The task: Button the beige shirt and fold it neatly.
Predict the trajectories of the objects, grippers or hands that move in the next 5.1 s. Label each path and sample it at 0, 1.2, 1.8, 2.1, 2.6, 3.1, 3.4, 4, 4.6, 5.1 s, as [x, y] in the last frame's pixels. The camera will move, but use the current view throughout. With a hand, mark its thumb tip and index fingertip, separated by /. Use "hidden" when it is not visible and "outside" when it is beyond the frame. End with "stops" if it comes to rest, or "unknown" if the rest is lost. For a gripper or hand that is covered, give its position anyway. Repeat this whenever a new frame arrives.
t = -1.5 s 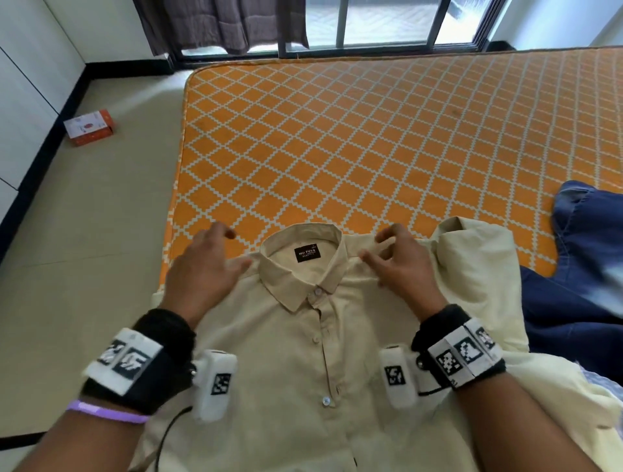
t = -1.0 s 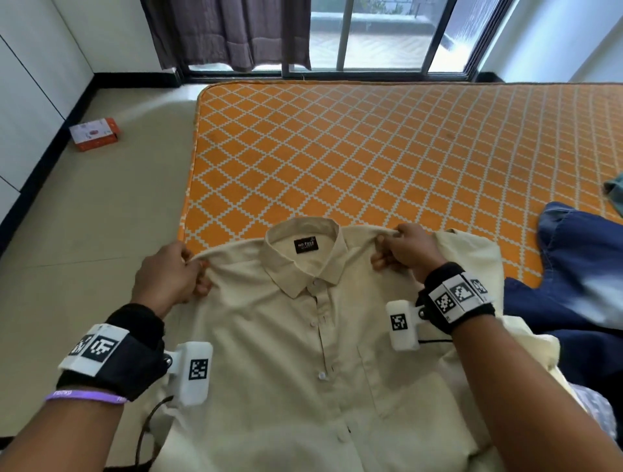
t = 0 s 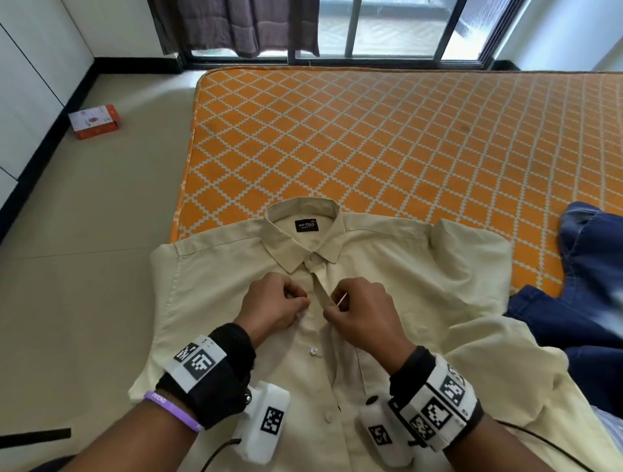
beige button-up shirt: [326, 358] [324, 360] [324, 360] [324, 361] [324, 359] [321, 342] [321, 328] [310, 346] [323, 338] [321, 338]
left hand: [308, 300]/[306, 301] [310, 293]/[312, 299] [310, 292]/[305, 281] [308, 295]/[296, 278] [237, 259]/[211, 230] [183, 226]/[174, 236] [241, 228]/[223, 205] [289, 296]/[299, 302] [309, 291]/[306, 303] [308, 290]/[307, 301]
right hand: [328, 306]/[330, 307] [317, 296]/[317, 295] [310, 298]/[315, 298] [320, 302]/[318, 306] [367, 252]/[372, 251] [401, 226]/[405, 230] [371, 240]/[383, 218] [298, 308]/[316, 302] [323, 299]/[321, 299] [319, 288]/[315, 298]

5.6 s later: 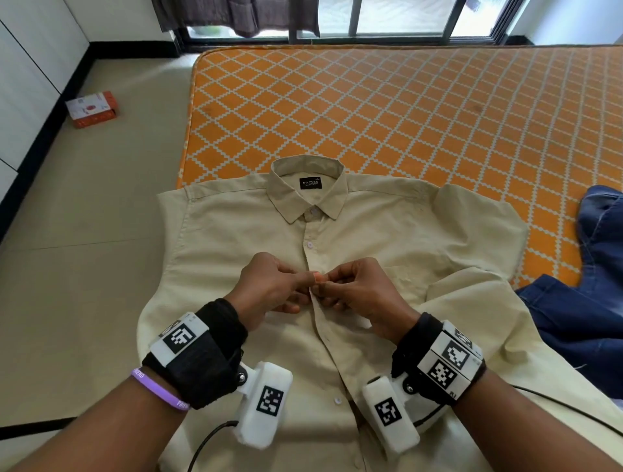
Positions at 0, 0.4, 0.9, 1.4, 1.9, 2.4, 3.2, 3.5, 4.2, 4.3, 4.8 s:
beige button-up shirt: [324, 331] [324, 332] [323, 333] [321, 324] [319, 310] [313, 338] [330, 319] stops
left hand: [321, 274]/[315, 282] [307, 282]/[307, 281] [297, 273]/[270, 243] [173, 278]/[158, 296] [200, 223]/[176, 213] [300, 295]/[313, 292] [315, 286]/[314, 301] [315, 284]/[316, 289] [307, 278]/[310, 282] [307, 267]/[311, 279] [313, 280]/[308, 272]
right hand: [313, 284]/[318, 289] [314, 285]/[316, 294] [337, 269]/[336, 274] [413, 247]/[433, 255] [385, 206]/[407, 185] [307, 302]/[321, 287] [329, 285]/[330, 286] [323, 286]/[322, 287] [316, 286]/[320, 289] [317, 283]/[322, 288] [320, 283]/[316, 287]

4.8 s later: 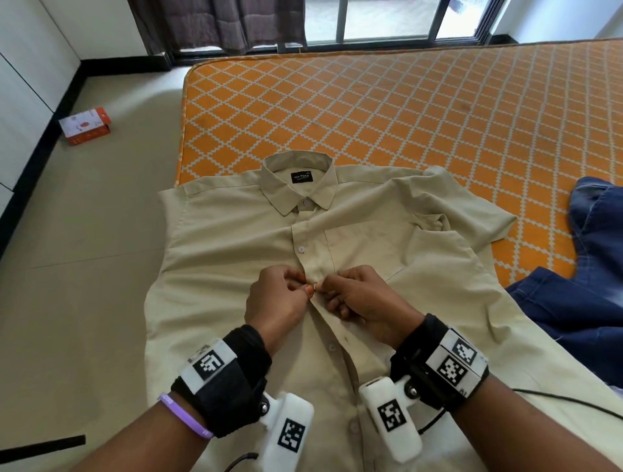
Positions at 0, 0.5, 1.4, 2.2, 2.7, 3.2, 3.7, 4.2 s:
beige button-up shirt: [326, 324] [322, 311] [322, 311] [323, 282] [333, 283] [328, 286] [332, 287] [329, 292]
left hand: [312, 284]/[307, 276] [203, 262]/[154, 258] [225, 239]/[220, 233] [315, 274]/[312, 278] [314, 269]/[318, 278] [314, 267]/[318, 275] [318, 259]/[317, 273] [312, 267]/[316, 278]
right hand: [319, 287]/[315, 291] [421, 224]/[431, 223] [374, 243]/[380, 231] [334, 265]/[335, 268] [330, 270]/[325, 270] [332, 254]/[326, 275] [320, 267]/[325, 276] [320, 272]/[321, 274]

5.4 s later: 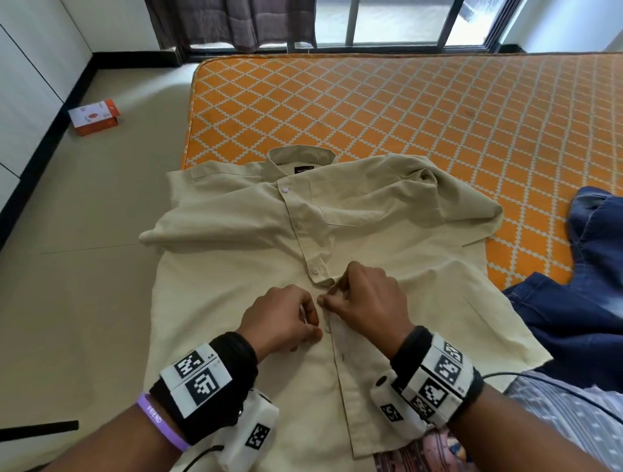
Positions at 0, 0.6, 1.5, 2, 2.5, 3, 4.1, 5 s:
beige button-up shirt: [321, 282] [322, 284] [325, 288] [327, 288] [326, 285] [324, 282] [312, 261] [317, 259]
left hand: [324, 333]/[315, 324] [335, 328]/[324, 326] [329, 321]/[329, 332] [325, 313]/[329, 321] [328, 313]/[317, 302] [336, 328]/[317, 292] [173, 216]/[146, 199] [333, 312]/[327, 309]
right hand: [320, 292]/[344, 288] [341, 323]/[348, 326] [341, 326]/[342, 324] [336, 326]/[342, 323] [336, 320]/[340, 324] [331, 325]/[335, 325] [384, 210]/[406, 188] [338, 307]/[344, 300]

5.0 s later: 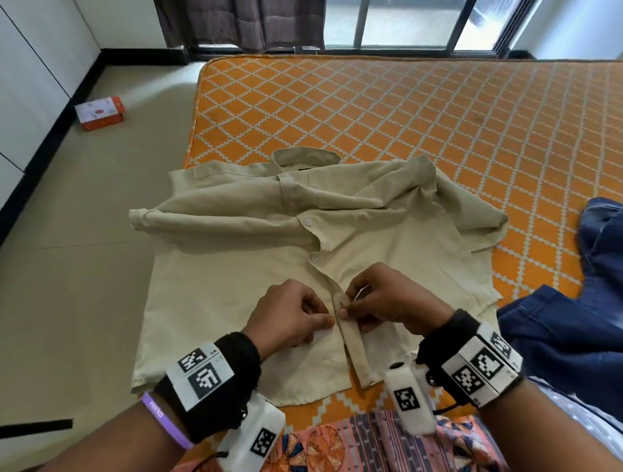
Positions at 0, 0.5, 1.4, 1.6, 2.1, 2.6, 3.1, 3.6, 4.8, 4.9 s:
beige button-up shirt: [319, 265] [319, 267] [319, 268] [320, 267] [318, 266] [321, 267] [321, 270] [340, 324] hidden hidden
left hand: [334, 320]/[328, 317] [326, 306]/[327, 317] [322, 305]/[328, 307] [322, 294]/[323, 295] [321, 307]/[310, 294] [280, 289]/[253, 264] [172, 345]/[159, 348] [43, 342]/[53, 332] unknown
right hand: [340, 315]/[345, 308] [337, 321]/[341, 311] [329, 313]/[334, 316] [328, 312]/[335, 314] [331, 315]/[335, 318] [406, 249]/[424, 261] [455, 282]/[473, 277] outside unknown

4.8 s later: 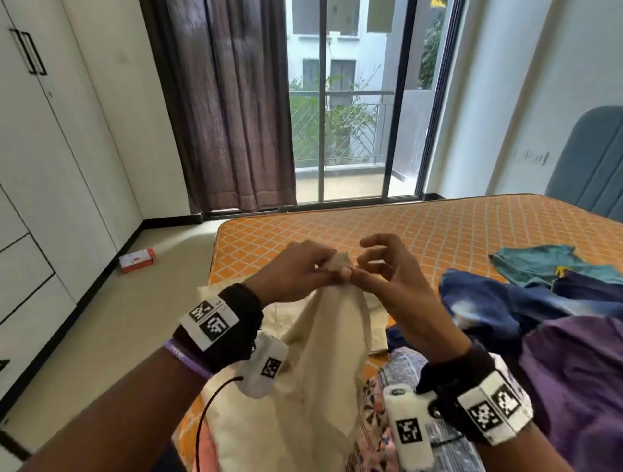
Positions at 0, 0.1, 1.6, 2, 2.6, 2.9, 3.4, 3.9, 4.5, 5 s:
beige button-up shirt: [307, 365] [308, 360] [305, 98] [295, 171] [292, 104] [302, 233] [315, 304] [309, 309] [310, 304] [315, 307]
left hand: [346, 278]/[336, 277] [344, 252]/[337, 256] outside [181, 81]/[188, 83] [166, 63]/[182, 70] [242, 255]/[242, 261] [249, 383]/[265, 389] [257, 412]/[267, 400] [235, 352]/[240, 350] [235, 281]/[233, 290]
right hand: [341, 269]/[360, 243] [332, 294]/[354, 262] outside [367, 94]/[378, 95] [409, 47]/[408, 64] [431, 211]/[431, 217] [393, 309]/[396, 311] [295, 414]/[297, 414] [276, 394]/[281, 394] [268, 382]/[271, 390]

